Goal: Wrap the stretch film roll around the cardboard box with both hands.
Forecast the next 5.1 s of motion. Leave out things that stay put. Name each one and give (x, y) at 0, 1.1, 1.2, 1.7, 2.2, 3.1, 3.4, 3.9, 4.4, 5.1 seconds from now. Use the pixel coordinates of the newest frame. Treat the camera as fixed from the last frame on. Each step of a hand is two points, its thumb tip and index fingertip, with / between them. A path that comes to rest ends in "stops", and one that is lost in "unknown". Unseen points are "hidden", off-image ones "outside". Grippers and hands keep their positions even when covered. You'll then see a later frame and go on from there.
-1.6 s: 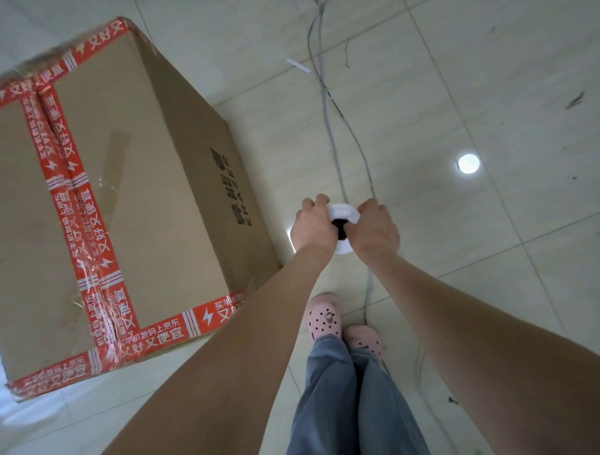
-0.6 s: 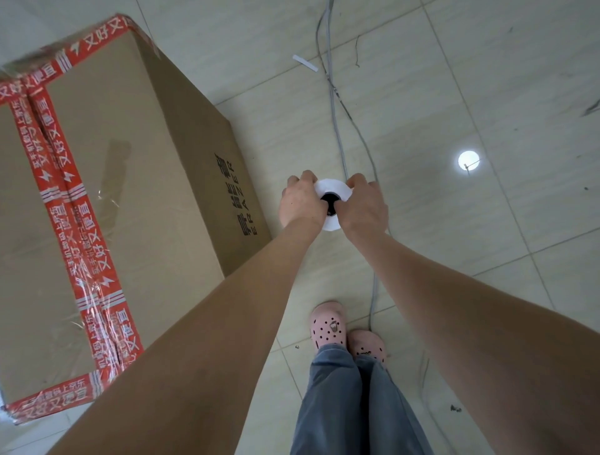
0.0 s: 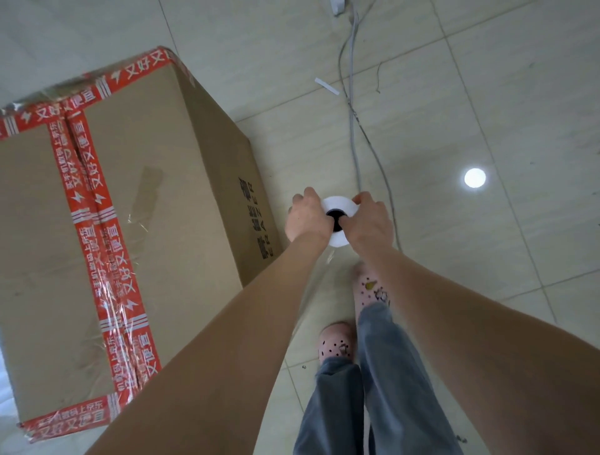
white stretch film roll: (337, 221) (297, 166) (291, 156) (292, 139) (282, 113) (261, 86) (238, 60) (223, 62) (184, 44) (168, 48)
left hand: (322, 216)/(315, 202) (283, 153)/(283, 149) (278, 148)/(275, 145) (276, 126)/(279, 116) (266, 102)/(264, 93) (249, 67)/(254, 70) (223, 52)/(217, 55) (207, 48)/(210, 50) (175, 43)/(163, 50) (151, 48)/(153, 53)
right hand: (342, 216)/(355, 204) (305, 148)/(300, 142) (297, 137)/(285, 128) (297, 124)/(295, 116) (285, 108)/(295, 103) (265, 74)/(272, 73) (240, 39)/(232, 34) (226, 55)/(233, 54) (188, 20)/(183, 19) (157, 21)/(149, 26)

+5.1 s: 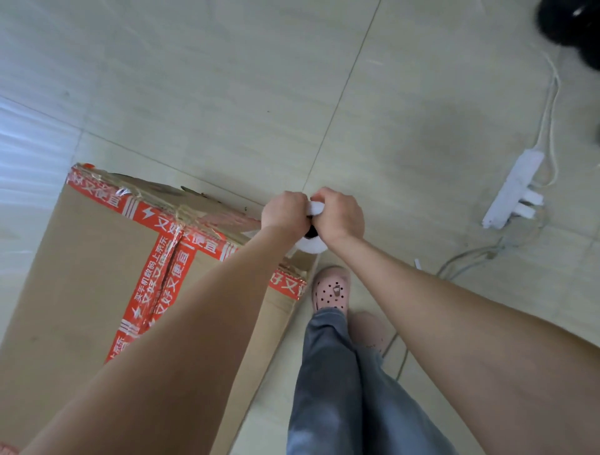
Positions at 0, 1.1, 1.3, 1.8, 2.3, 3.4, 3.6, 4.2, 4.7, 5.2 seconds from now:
white stretch film roll: (312, 228) (269, 184) (252, 176) (225, 172) (208, 152) (141, 132) (144, 136) (129, 131) (102, 135) (80, 156)
left hand: (298, 213)/(298, 207) (253, 174)/(256, 169) (238, 172)/(229, 171) (213, 172)/(199, 168) (193, 151)/(186, 153) (125, 133)/(115, 131) (121, 133)/(115, 124) (112, 133)/(103, 132) (88, 143)/(85, 154) (72, 164)/(67, 176)
right hand: (323, 210)/(313, 197) (276, 176)/(275, 173) (257, 160)/(248, 154) (226, 168)/(235, 161) (207, 131)/(195, 129) (132, 111)/(122, 112) (139, 116)/(137, 114) (126, 117)/(119, 115) (99, 122)/(95, 113) (64, 137)/(63, 141)

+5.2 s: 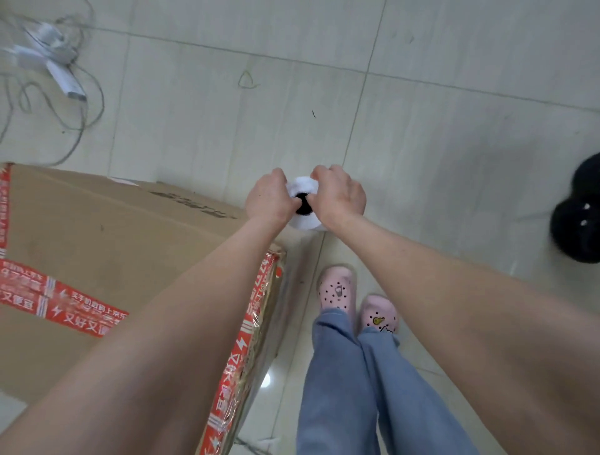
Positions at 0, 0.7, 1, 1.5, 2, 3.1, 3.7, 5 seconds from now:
white stretch film roll: (304, 203) (268, 179) (263, 176) (230, 165) (213, 152) (173, 144) (157, 127) (98, 125)
left hand: (292, 196)/(280, 185) (260, 171)/(247, 173) (251, 168)/(242, 156) (221, 168)/(214, 172) (199, 148)/(193, 147) (164, 152)/(153, 157) (139, 130)/(135, 127) (89, 132)/(86, 140)
right hand: (320, 189)/(318, 177) (274, 161)/(266, 145) (274, 164)/(272, 149) (237, 151)/(240, 137) (207, 135)/(202, 129) (169, 128)/(168, 118) (153, 113)/(150, 108) (90, 110)/(78, 108)

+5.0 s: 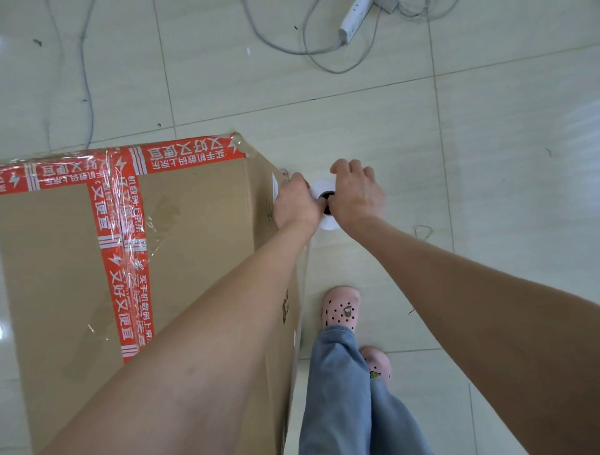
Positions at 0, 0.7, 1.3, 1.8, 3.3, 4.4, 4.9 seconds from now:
white stretch film roll: (327, 203) (318, 182) (315, 159) (317, 149) (280, 99) (222, 80) (195, 80)
left hand: (316, 197)/(306, 190) (304, 171)/(296, 161) (303, 142)/(295, 137) (303, 130)/(300, 123) (267, 96)/(258, 94) (208, 81)/(195, 83) (181, 74)/(171, 85)
right hand: (341, 194)/(336, 170) (331, 176)/(336, 159) (318, 144)/(311, 127) (315, 129)/(313, 119) (285, 77)/(275, 72) (225, 64)/(216, 48) (183, 68)/(168, 65)

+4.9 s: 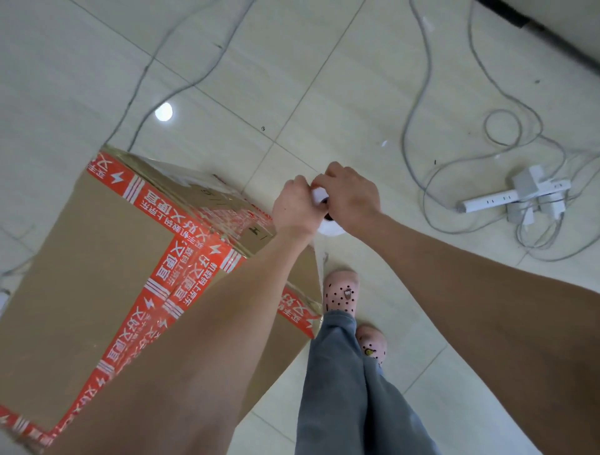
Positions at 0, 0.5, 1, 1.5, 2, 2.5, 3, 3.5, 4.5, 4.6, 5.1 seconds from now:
white stretch film roll: (326, 212) (305, 201) (284, 170) (276, 146) (250, 145) (243, 132) (201, 115) (177, 105) (123, 101) (116, 101) (82, 141)
left hand: (320, 198)/(305, 193) (294, 182)/(295, 174) (275, 168)/(258, 171) (262, 144)/(254, 142) (228, 143)/(225, 133) (223, 125)/(219, 123) (189, 119)/(174, 127) (160, 101)/(155, 103) (106, 101)/(102, 109) (101, 102)/(97, 113) (66, 148)/(59, 149)
right hand: (326, 199)/(316, 179) (312, 172)/(312, 175) (291, 160)/(291, 141) (277, 134)/(261, 117) (250, 127)/(238, 120) (244, 117)/(240, 112) (201, 102)/(204, 81) (163, 86)/(156, 86) (120, 90)/(124, 81) (110, 87)/(113, 81) (71, 127)/(71, 119)

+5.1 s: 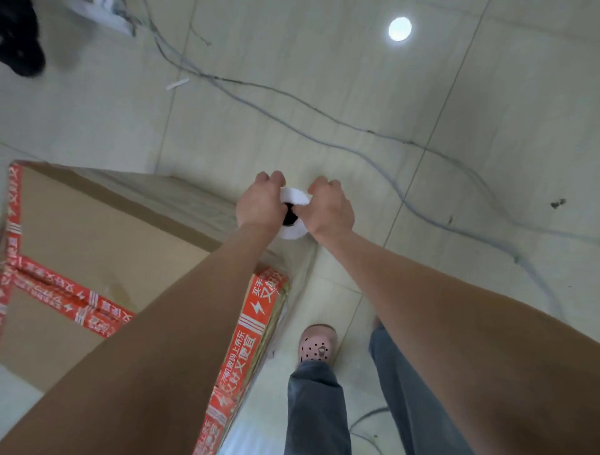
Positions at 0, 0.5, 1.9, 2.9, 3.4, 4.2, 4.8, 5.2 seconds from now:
white stretch film roll: (292, 213) (288, 206) (206, 140) (179, 151) (161, 146) (131, 131) (111, 109) (83, 118)
left hand: (279, 200)/(278, 184) (278, 191)/(272, 180) (192, 138)/(197, 140) (168, 155)/(164, 160) (144, 152)/(145, 146) (123, 137)/(119, 151) (94, 112)/(96, 111) (75, 123)/(73, 130)
right hand: (301, 204)/(312, 190) (295, 189)/(293, 176) (199, 121)/(197, 118) (180, 141)/(181, 125) (157, 139)/(163, 118) (124, 120)/(127, 115) (110, 107)/(113, 100) (71, 102)/(74, 113)

